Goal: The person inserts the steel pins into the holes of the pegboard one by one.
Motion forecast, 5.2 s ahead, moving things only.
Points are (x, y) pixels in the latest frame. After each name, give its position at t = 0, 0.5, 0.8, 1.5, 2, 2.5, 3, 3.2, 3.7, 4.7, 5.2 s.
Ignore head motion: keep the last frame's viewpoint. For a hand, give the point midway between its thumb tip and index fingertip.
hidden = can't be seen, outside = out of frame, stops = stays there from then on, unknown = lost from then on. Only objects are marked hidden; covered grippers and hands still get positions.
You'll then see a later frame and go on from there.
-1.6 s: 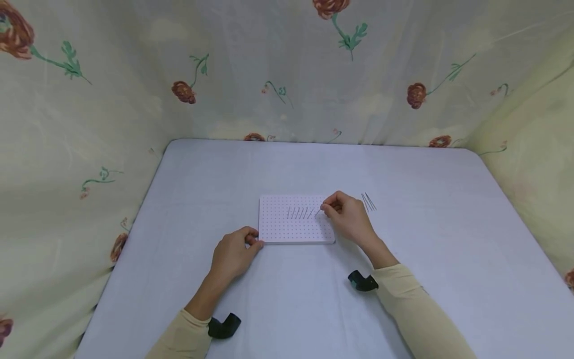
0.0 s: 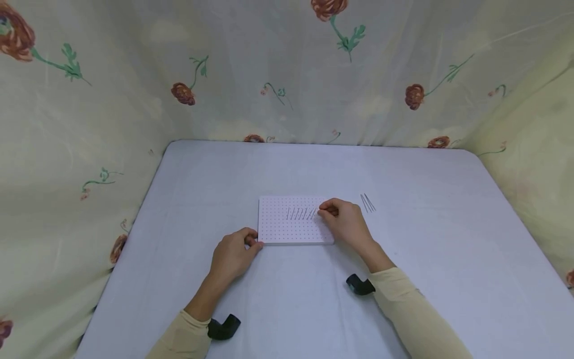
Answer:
thin steel pin: (370, 202) (370, 202) (370, 202) (370, 202) (370, 202) (367, 202) (367, 201) (367, 201) (375, 205) (360, 199) (351, 203)
right hand: (325, 209) (379, 201) (379, 208) (378, 211) (378, 214) (381, 211) (378, 214) (377, 212) (384, 208) (370, 200) (362, 202)

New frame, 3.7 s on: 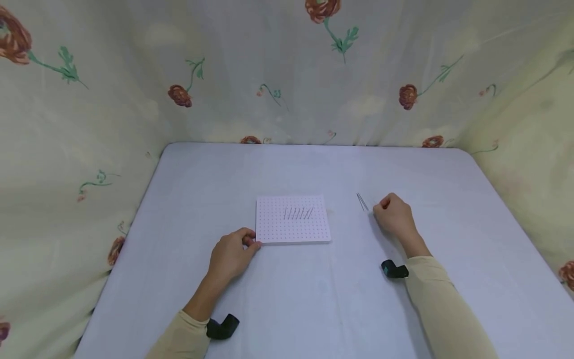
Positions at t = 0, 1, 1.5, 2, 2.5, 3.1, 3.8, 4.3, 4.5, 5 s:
thin steel pin: (371, 203) (356, 198) (348, 202) (340, 203) (329, 208) (316, 212) stops
right hand: (380, 206) (366, 199) (358, 201) (351, 197) (337, 199) (325, 204) (321, 207) (323, 208) (335, 203) (374, 191)

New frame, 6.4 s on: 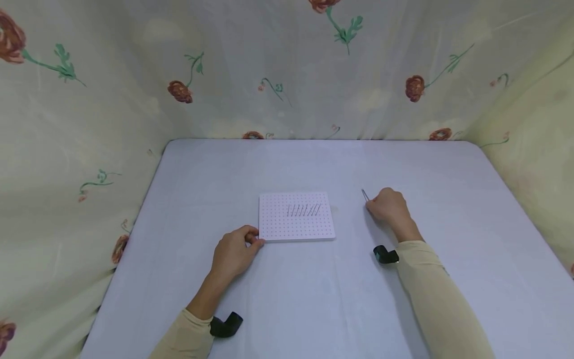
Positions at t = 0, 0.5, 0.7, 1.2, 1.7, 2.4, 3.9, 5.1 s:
thin steel pin: (366, 195) (366, 195) (368, 197) (372, 194) (372, 195) (366, 199) (322, 210) (323, 210)
right hand: (373, 204) (375, 209) (378, 206) (379, 202) (380, 196) (374, 196) (330, 206) (373, 202)

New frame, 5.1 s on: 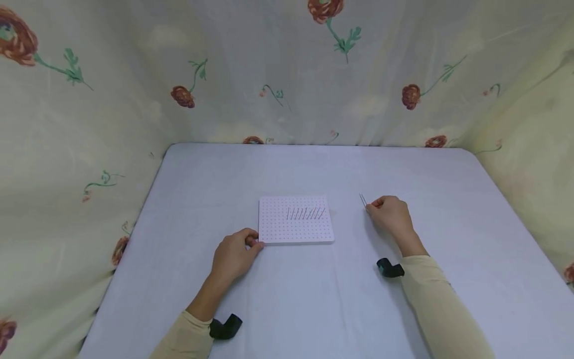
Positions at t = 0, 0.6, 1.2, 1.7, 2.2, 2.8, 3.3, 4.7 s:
thin steel pin: (364, 199) (364, 199) (365, 200) (363, 201) (369, 196) (367, 197) (352, 196) (324, 213)
right hand: (371, 206) (372, 209) (375, 213) (374, 213) (378, 203) (376, 194) (361, 193) (330, 209)

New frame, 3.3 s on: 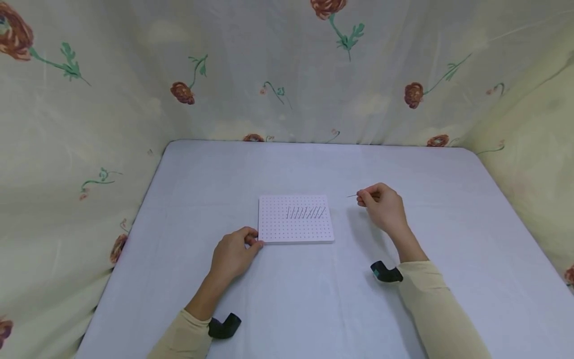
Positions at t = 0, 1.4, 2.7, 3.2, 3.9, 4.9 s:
thin steel pin: (352, 195) (324, 212) stops
thin steel pin: (363, 201) (363, 201) (360, 200) (366, 199) (358, 203) (350, 204)
right hand: (362, 192) (330, 209) (368, 211) (372, 206) (369, 200) (358, 195)

